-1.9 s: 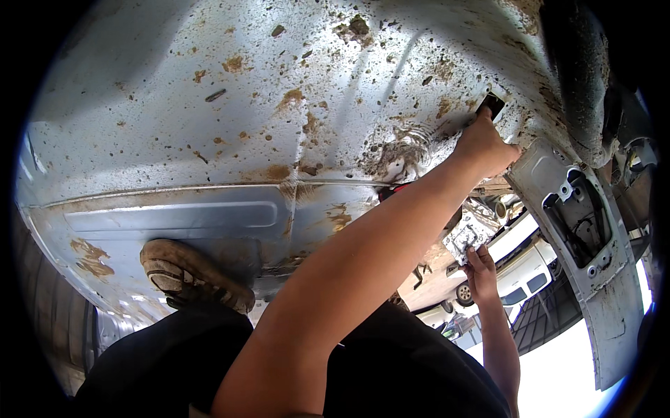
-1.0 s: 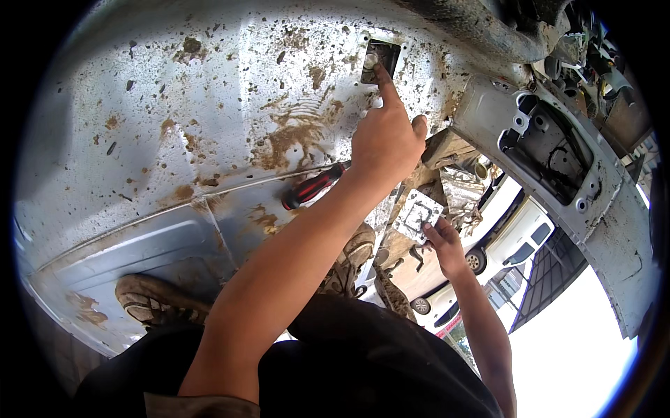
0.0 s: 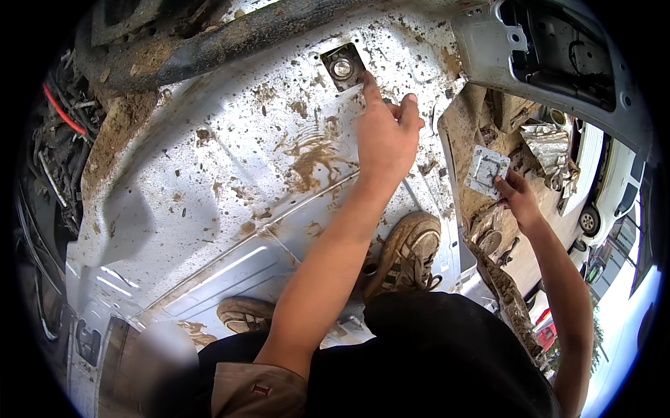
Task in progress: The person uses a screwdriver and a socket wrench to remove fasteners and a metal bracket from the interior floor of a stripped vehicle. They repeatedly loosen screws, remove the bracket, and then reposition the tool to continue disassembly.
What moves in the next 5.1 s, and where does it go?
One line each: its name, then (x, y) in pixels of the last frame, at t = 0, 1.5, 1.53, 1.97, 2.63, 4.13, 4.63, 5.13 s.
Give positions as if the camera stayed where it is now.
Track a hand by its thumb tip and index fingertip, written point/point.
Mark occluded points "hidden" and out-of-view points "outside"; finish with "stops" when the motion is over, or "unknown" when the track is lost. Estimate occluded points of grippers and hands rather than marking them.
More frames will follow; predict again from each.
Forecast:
screwdriver with red and black handle: hidden (361, 197) (360, 195) (352, 183) (443, 107) (409, 165) (421, 163) (418, 145)
left hand: (413, 100)/(368, 82) (310, 133)/(317, 143) (304, 133)/(310, 143) (290, 135)/(293, 140) (307, 113)/(312, 109) (411, 143)/(421, 150) (418, 139)/(427, 150) (398, 121)/(423, 133)
right hand: (496, 178)/(491, 177) (427, 191)/(425, 176) (425, 192)/(423, 176) (396, 244)/(366, 208) (456, 122)/(451, 112) (403, 229)/(409, 196) (429, 199)/(424, 179) (426, 168)/(413, 146)

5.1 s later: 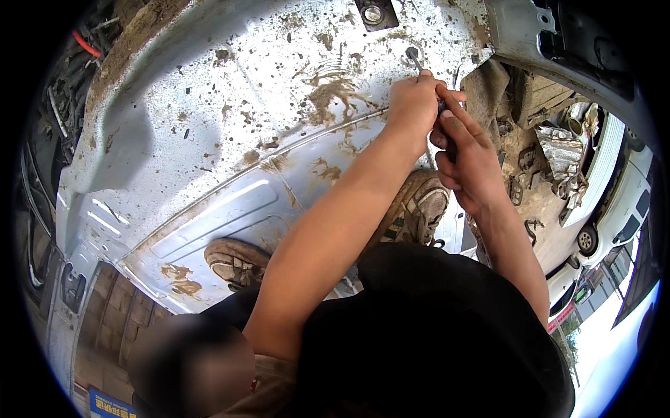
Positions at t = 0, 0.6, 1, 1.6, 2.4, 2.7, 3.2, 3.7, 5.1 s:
screwdriver with red and black handle: (440, 106) (429, 104) (422, 106) (454, 101) (470, 89) (467, 90) (473, 58) (466, 81) (401, 104)
left hand: (425, 72)/(447, 90) (427, 90)/(434, 101) (418, 97)/(405, 107) (374, 82)/(363, 69) (384, 98)/(390, 94) (380, 100)/(385, 96) (394, 64)/(391, 50) (449, 84)/(442, 66) (399, 118)/(391, 114)
right hand: (449, 117)/(437, 98) (435, 121)/(430, 99) (418, 127)/(428, 99) (462, 134)/(463, 99) (488, 126)/(481, 89) (484, 125)/(477, 88) (495, 68)/(470, 48) (494, 115)/(479, 90) (369, 148)/(408, 109)

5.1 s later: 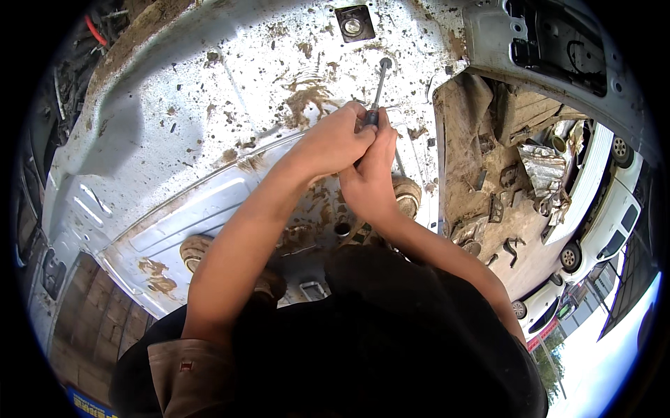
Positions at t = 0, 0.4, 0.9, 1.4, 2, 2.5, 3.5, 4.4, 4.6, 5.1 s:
screwdriver with red and black handle: (374, 110) (363, 96) (355, 100) (355, 100) (353, 108) (342, 106) (334, 103) (310, 90) (223, 112) (143, 240)
left hand: (370, 123)/(364, 120) (364, 110)/(341, 111) (357, 117)/(338, 110) (332, 133)/(330, 111) (341, 132)/(338, 115) (336, 122)/(333, 99) (331, 119)/(322, 105) (307, 103)/(287, 94) (207, 127)/(196, 116) (140, 259)/(126, 241)
right hand: (341, 151)/(380, 115) (401, 112)/(406, 93) (418, 83)/(428, 69) (409, 77)/(414, 59) (403, 83)/(411, 65) (402, 83)/(409, 64) (401, 81)/(409, 62) (399, 70)/(397, 61) (399, 63)/(400, 62) (396, 61)/(407, 61)

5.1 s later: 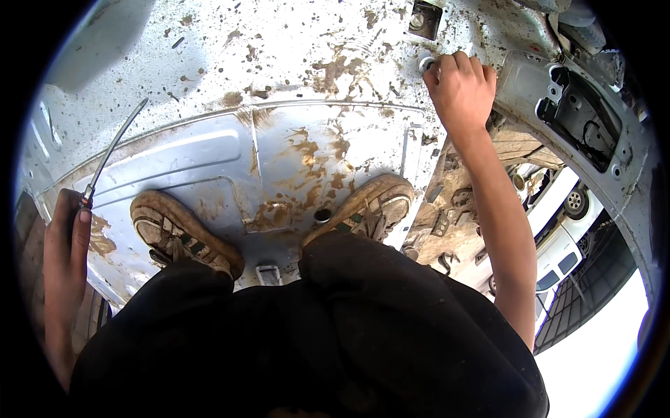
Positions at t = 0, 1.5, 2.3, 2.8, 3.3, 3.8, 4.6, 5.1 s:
screwdriver with red and black handle: (88, 194) (192, 175) (193, 161) (203, 166) (210, 163) (204, 162) (211, 162) (212, 165)
left hand: (81, 221)/(67, 193) (190, 186)/(190, 186) (191, 175)/(194, 177) (198, 177)/(201, 180) (205, 174)/(206, 179) (201, 174)/(201, 178) (208, 174)/(207, 179) (209, 175)/(208, 179)
right hand: (435, 68)/(445, 72) (431, 67)/(437, 69) (431, 65)/(431, 68) (431, 65)/(437, 68) (434, 66)/(436, 69) (432, 79)/(431, 79) (436, 64)/(436, 65) (437, 71)/(437, 71)

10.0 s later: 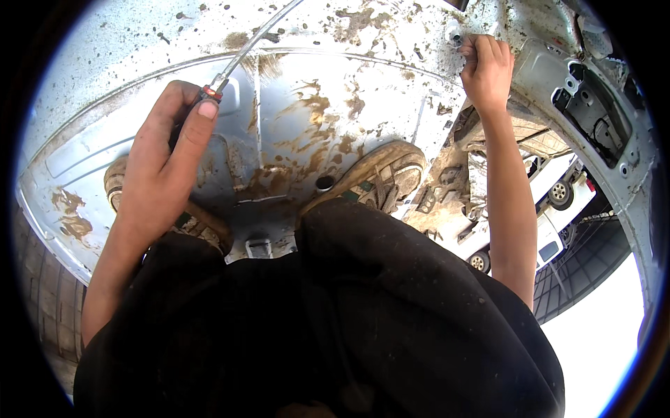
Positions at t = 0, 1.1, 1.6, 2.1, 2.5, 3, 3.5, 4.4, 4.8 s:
screwdriver with red and black handle: (213, 91) (238, 94) (244, 91) (276, 79) (337, 24) (486, 3) outside outside (431, 9)
small dark round-headed fastener: (459, 41) (456, 39) (473, 133) hidden hidden hidden hidden hidden hidden
left hand: (209, 108)/(211, 109) (236, 108)/(228, 115) (240, 100)/(235, 103) (267, 94)/(267, 72) (316, 37)/(330, 12) outside (458, 3)/(469, 1) outside (431, 25)/(385, 28)
right hand: (470, 48)/(467, 48) (456, 54)/(461, 52) (475, 139)/(477, 138) (457, 141)/(454, 123) (449, 126)/(457, 113) (449, 104)/(463, 90) (463, 93)/(477, 81) stops

